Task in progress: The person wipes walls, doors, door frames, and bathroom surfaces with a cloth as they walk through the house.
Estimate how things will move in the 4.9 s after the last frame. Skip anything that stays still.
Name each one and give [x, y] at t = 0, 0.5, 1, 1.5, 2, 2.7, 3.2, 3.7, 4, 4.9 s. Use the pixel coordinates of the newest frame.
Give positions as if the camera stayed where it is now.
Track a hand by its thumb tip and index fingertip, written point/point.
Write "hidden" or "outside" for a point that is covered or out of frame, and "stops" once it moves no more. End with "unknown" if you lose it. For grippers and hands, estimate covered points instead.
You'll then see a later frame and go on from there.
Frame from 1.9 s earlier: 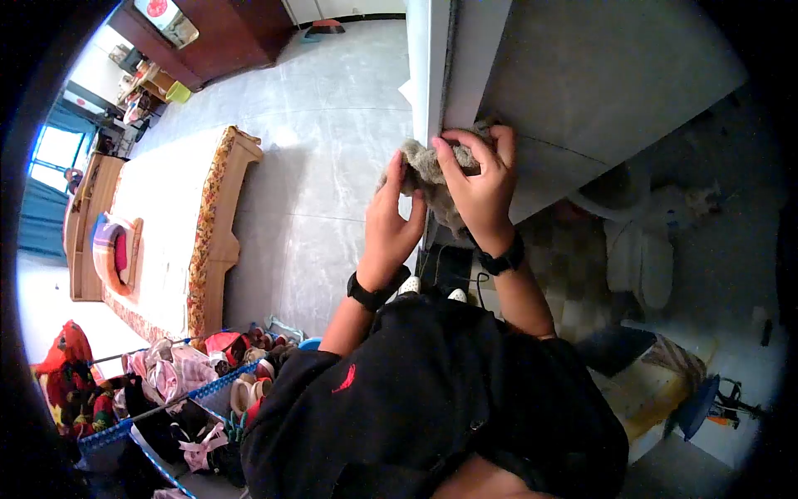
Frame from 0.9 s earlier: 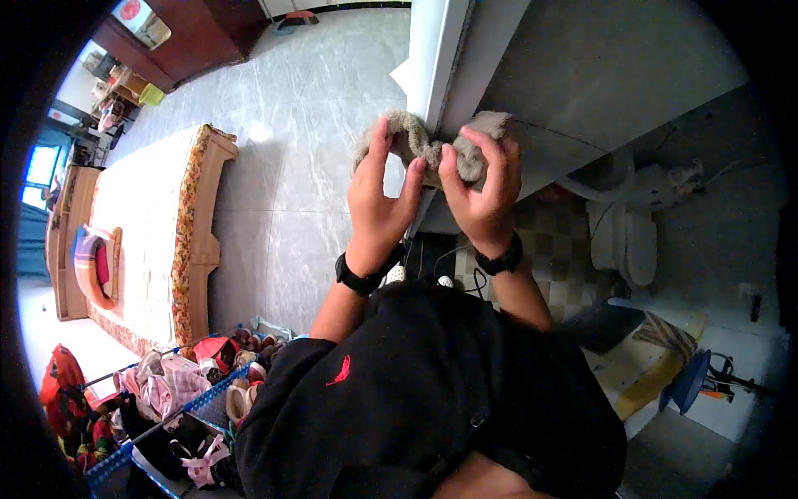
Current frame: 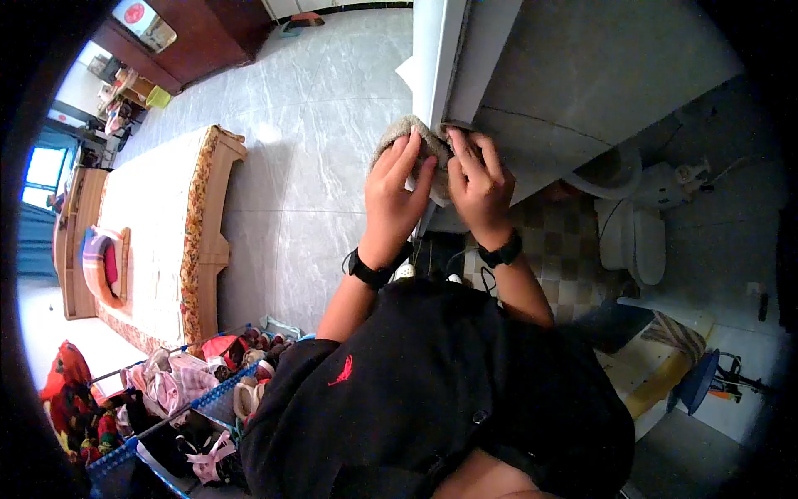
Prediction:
gray cleaning cloth: [429, 143] [432, 135] [437, 142] [443, 136] [431, 137] [430, 153] [422, 136] [439, 181] [534, 87] [530, 124]
left hand: [430, 161]/[420, 129] [435, 138]/[422, 117] [431, 145]/[433, 122] [432, 150]/[440, 124] [428, 151]/[437, 127] [423, 173]/[425, 156] [427, 154]/[401, 112] [423, 177]/[401, 144] [461, 122]/[454, 77] [511, 165]/[503, 132]
right hand: [452, 154]/[454, 128] [448, 122]/[457, 114] [442, 137]/[453, 130] [455, 136]/[457, 122] [445, 128]/[445, 118] [447, 149]/[446, 138] [443, 123]/[444, 108] [463, 164]/[467, 145] [552, 112]/[655, 108] [534, 133]/[578, 117]

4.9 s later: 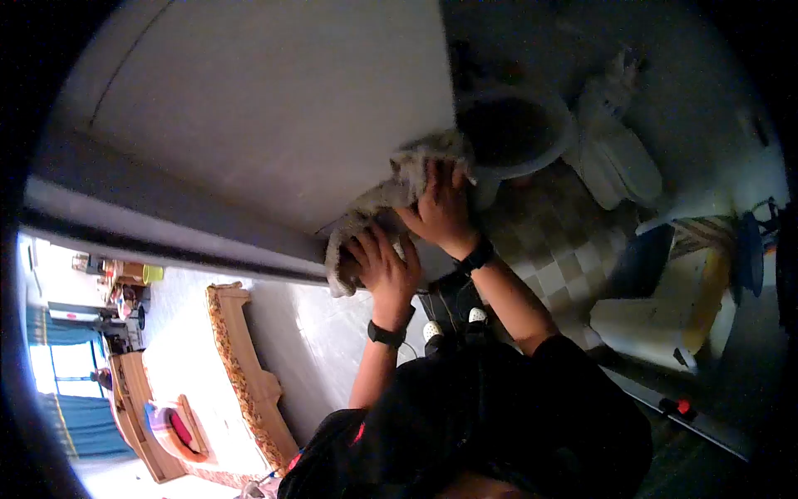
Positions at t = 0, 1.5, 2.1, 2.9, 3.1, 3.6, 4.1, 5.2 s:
gray cleaning cloth: [387, 200] [643, 235] [703, 329] [729, 287] [725, 299] [722, 313] [727, 310] [735, 292]
left hand: [401, 242]/[370, 225] [603, 232]/[608, 218] [693, 282]/[694, 283] [729, 277]/[738, 279] [726, 291]/[735, 298] [725, 308]/[731, 310] [732, 304]/[737, 307] [743, 261]/[745, 262]
right hand: [395, 205]/[420, 158] [599, 226]/[601, 210] [705, 349]/[715, 362] [718, 285]/[725, 297] [715, 296]/[721, 306] [712, 306]/[716, 319] [722, 306]/[721, 319] [719, 326]/[729, 336]

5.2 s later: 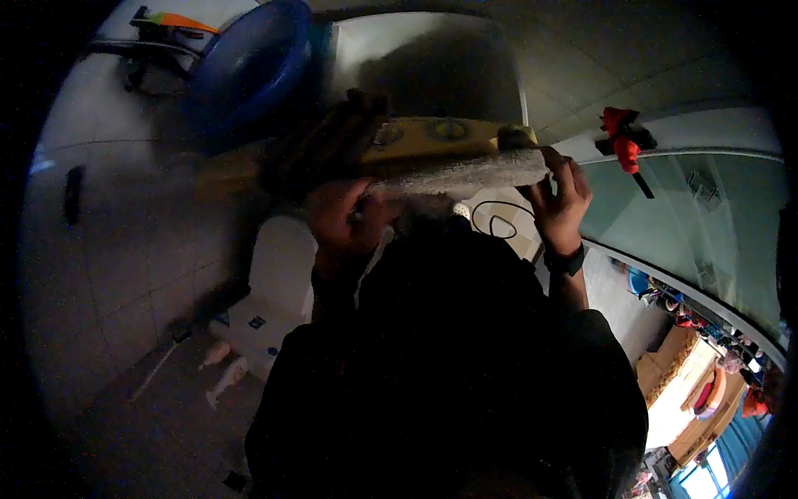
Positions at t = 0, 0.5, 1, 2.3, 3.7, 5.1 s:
gray cleaning cloth: [459, 177] [430, 142] [434, 130] [506, 153] [484, 123] [497, 114]
left hand: [379, 193]/[369, 178] [394, 152]/[363, 127] [413, 131]/[397, 119] [471, 163]/[469, 133] [400, 80]/[355, 52] [343, 66]/[337, 41]
right hand: [527, 176]/[540, 142] [438, 168]/[452, 120] [437, 135]/[438, 114] [534, 164]/[540, 140] [601, 125]/[594, 114] [651, 157]/[650, 149]

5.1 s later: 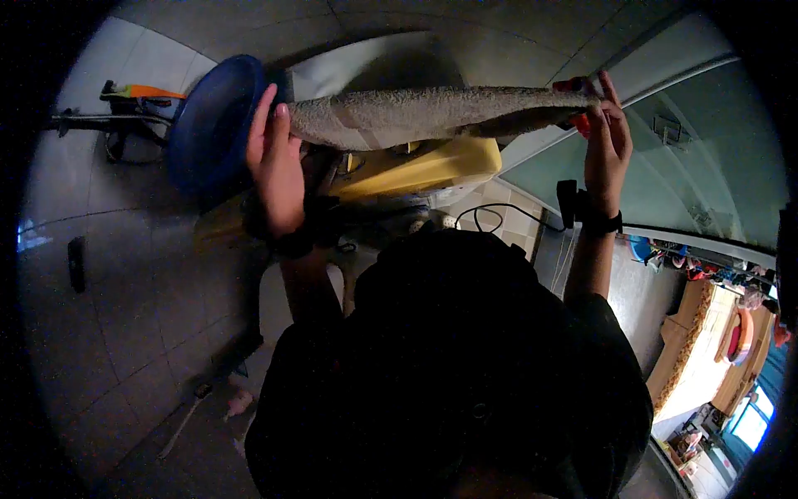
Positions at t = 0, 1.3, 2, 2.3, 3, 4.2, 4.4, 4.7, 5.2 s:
gray cleaning cloth: [430, 116] [421, 149] [430, 162] [428, 161] [444, 167] [607, 211] [629, 179] [607, 140] [625, 144]
left hand: [287, 110]/[279, 90] [309, 154]/[306, 148] [401, 191]/[384, 156] [410, 190]/[394, 151] [427, 191]/[421, 154] [564, 216]/[587, 191] [578, 179]/[602, 164] [583, 157]/[602, 136] [618, 158]/[643, 142]
right hand: [596, 111]/[592, 103] [549, 133]/[552, 127] [472, 167]/[494, 136] [443, 181]/[476, 132] [458, 191]/[458, 145] [605, 218]/[635, 211] [628, 193]/[653, 175] [607, 158]/[618, 138] [619, 149]/[617, 134]

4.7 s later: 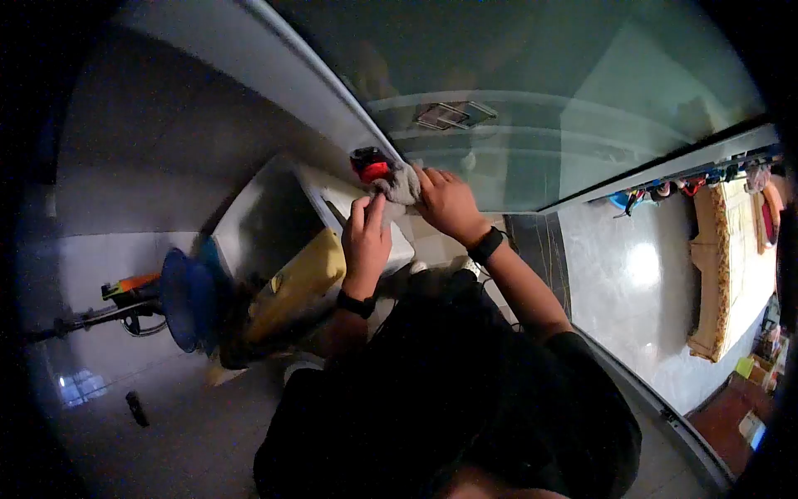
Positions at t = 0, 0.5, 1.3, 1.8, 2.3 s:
gray cleaning cloth: [400, 185] [422, 171] [583, 315] [600, 437] [607, 458]
left hand: [382, 224]/[381, 193] [420, 195]/[424, 160] [550, 291]/[586, 302] [622, 425]/[633, 450] [649, 410]/[652, 419]
right hand: [417, 199]/[416, 168] [421, 182]/[421, 160] [589, 341]/[597, 331] [569, 438]/[575, 441] [568, 488]/[567, 497]

